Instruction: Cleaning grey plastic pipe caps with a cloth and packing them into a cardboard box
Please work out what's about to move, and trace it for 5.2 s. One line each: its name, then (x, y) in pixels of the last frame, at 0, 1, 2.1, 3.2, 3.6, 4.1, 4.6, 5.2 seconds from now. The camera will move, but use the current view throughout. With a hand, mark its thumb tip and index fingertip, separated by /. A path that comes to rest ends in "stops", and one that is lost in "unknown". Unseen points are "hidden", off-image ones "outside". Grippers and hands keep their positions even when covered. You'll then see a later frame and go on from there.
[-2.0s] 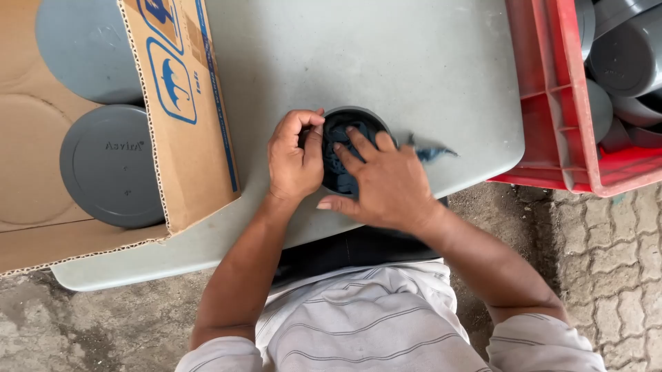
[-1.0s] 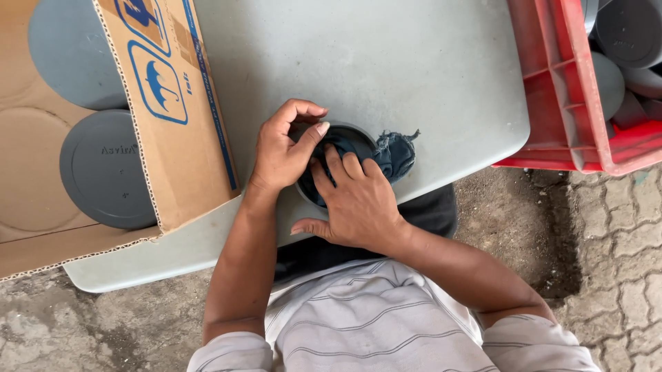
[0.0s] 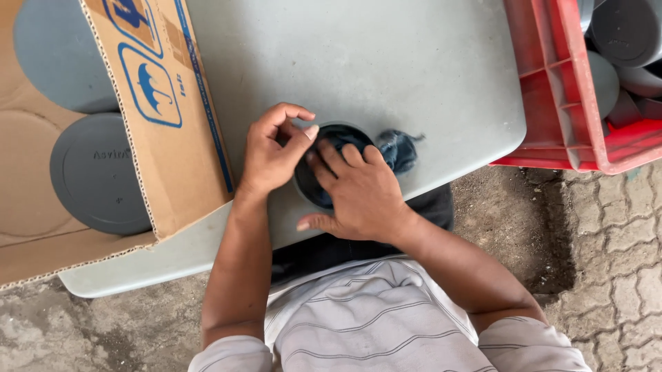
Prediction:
grey plastic pipe cap: (334, 166) (330, 169) (298, 115) (324, 130) (329, 140) (23, 113) outside outside
dark blue cloth: (372, 154) (365, 150) (368, 161) (398, 129) stops
left hand: (314, 131)/(310, 116) (321, 134)/(324, 113) (251, 107)/(246, 102) (343, 189)/(284, 99) (368, 223)/(290, 115) (123, 253)/outside outside outside
right hand: (301, 229)/(313, 155) (301, 249)/(310, 176) (365, 187)/(352, 158) (354, 186)/(374, 101) (384, 190)/(397, 81) (202, 195)/(123, 36) (7, 132)/outside outside

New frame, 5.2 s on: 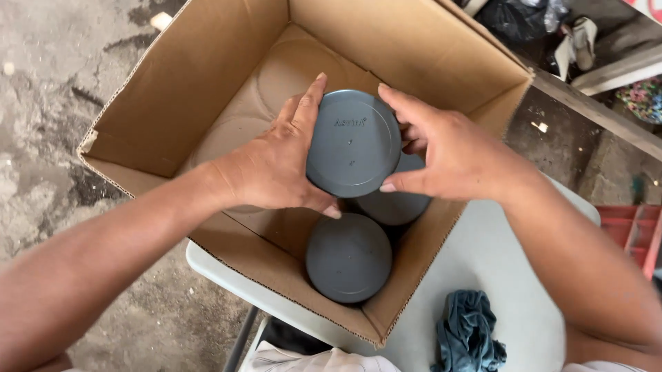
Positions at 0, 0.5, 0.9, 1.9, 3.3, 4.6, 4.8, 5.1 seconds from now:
grey plastic pipe cap: (351, 143) (321, 135) (322, 142) (312, 156) (313, 156) (316, 152) stops
left hand: (339, 219)/(318, 72) (321, 194)/(289, 99) (306, 187)/(292, 110) (291, 190)/(286, 135) (291, 187)/(288, 128) (283, 162)/(287, 133) (279, 161)/(287, 133) (278, 155)/(289, 128)
right hand: (386, 191)/(381, 85) (346, 145)/(326, 98) (342, 148)/(330, 107) (343, 158)/(322, 126) (310, 152)/(308, 115) (322, 153)/(319, 118) stops

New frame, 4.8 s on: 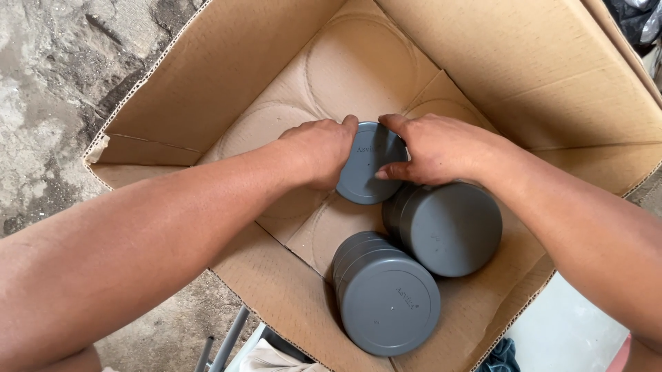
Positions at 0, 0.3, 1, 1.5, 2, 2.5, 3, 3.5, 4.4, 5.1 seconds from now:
grey plastic pipe cap: (370, 163) (369, 163) (369, 161) (367, 162) (367, 162) (368, 163) (364, 176) stops
dark blue cloth: (501, 358) (501, 358) (501, 358) (501, 358) (501, 358) (501, 358) (501, 358) (501, 358) outside outside
left hand: (326, 172)/(339, 137) (325, 165)/(343, 132) (334, 181)/(342, 130) (336, 184)/(341, 131) (336, 181)/(340, 132) (334, 176)/(345, 127) (384, 173)/(396, 128) outside outside outside
right hand: (379, 175)/(382, 125) (376, 172)/(382, 123) (376, 171)/(382, 120) (374, 171)/(379, 118) (377, 176)/(380, 119) (376, 169)/(382, 114) (489, 268)/(495, 194) outside outside outside

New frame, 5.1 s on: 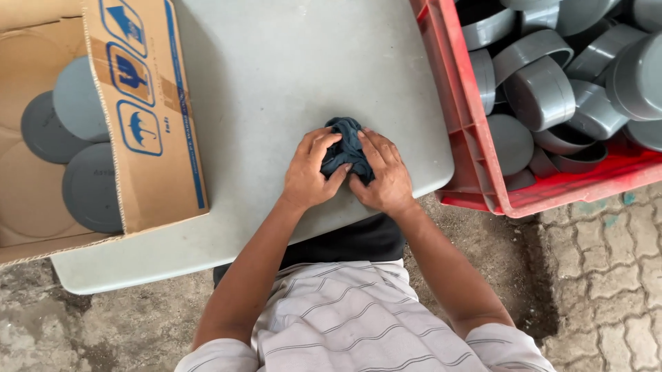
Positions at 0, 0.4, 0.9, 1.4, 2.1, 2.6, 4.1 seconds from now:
dark blue cloth: (345, 151) (367, 153) (382, 133) (382, 133) (382, 133) (382, 133) (294, 135)
grey plastic pipe cap: (539, 93) (539, 93) (536, 93) (551, 104) (540, 98) (345, 141) (284, 153)
left hand: (350, 164)/(340, 135) (382, 166)/(383, 134) (524, 141)/(535, 120) (569, 114)/(588, 47) (549, 137)/(568, 46) (358, 184)/(323, 116) (290, 198)/(271, 142)
right hand: (352, 170)/(357, 134) (372, 181)/(386, 138) (534, 109)/(592, 67) (568, 116)/(619, 75) (570, 122)/(619, 69) (358, 186)/(396, 113) (282, 150)/(286, 127)

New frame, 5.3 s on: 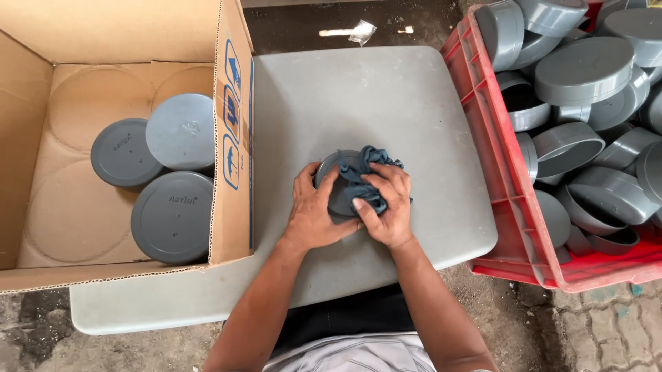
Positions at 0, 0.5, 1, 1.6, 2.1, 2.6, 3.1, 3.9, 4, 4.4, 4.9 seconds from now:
dark blue cloth: (370, 180) (364, 177) (361, 177) (364, 174) (361, 170) (361, 172) (367, 165) (381, 122) (385, 123) (366, 106) (356, 120)
grey plastic pipe cap: (343, 185) (343, 186) (342, 187) (342, 184) (341, 181) (342, 185) (351, 183) (353, 131) (359, 133) (339, 112) (336, 107)
left hand: (359, 227)/(340, 170) (354, 225)/(340, 170) (355, 226)/(341, 170) (356, 223)/(341, 169) (356, 222)/(339, 169) (353, 222)/(341, 167) (360, 220)/(348, 167) (360, 149)/(351, 103) (366, 161)/(358, 111) (360, 136)/(332, 90) (328, 118)/(327, 91)
right hand: (356, 201)/(362, 177) (356, 194)/(366, 171) (354, 196)/(366, 171) (355, 191)/(367, 168) (354, 187)/(366, 164) (353, 189)/(366, 164) (365, 184)/(373, 160) (375, 132)/(386, 100) (379, 131)/(387, 103) (356, 117)/(366, 96) (348, 138)/(354, 108)

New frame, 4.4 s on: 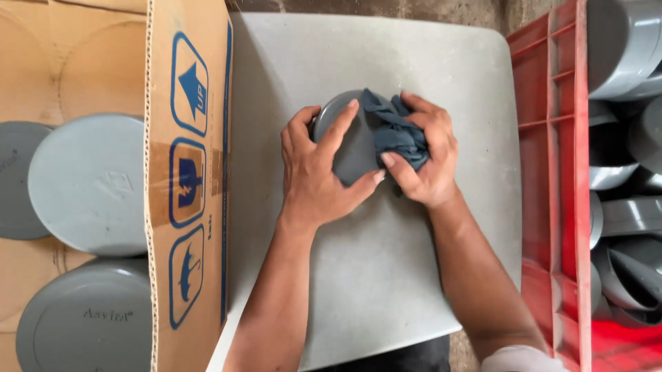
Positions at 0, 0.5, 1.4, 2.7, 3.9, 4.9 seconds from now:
dark blue cloth: (398, 131) (379, 148) (409, 122) (398, 136) (408, 128) (395, 149)
grey plastic pipe cap: (357, 139) (353, 128) (365, 134) (366, 150) (373, 142) (358, 137)
left hand: (383, 178)/(351, 104) (339, 142)/(342, 101) (353, 144)/(348, 119) (346, 146)/(358, 120) (367, 154)/(347, 143) (357, 142)/(328, 164)
right hand: (383, 157)/(402, 121) (366, 181)/(382, 137) (396, 130)/(422, 97) (385, 155)/(393, 124) (402, 145)/(410, 116) (366, 175)/(381, 160)

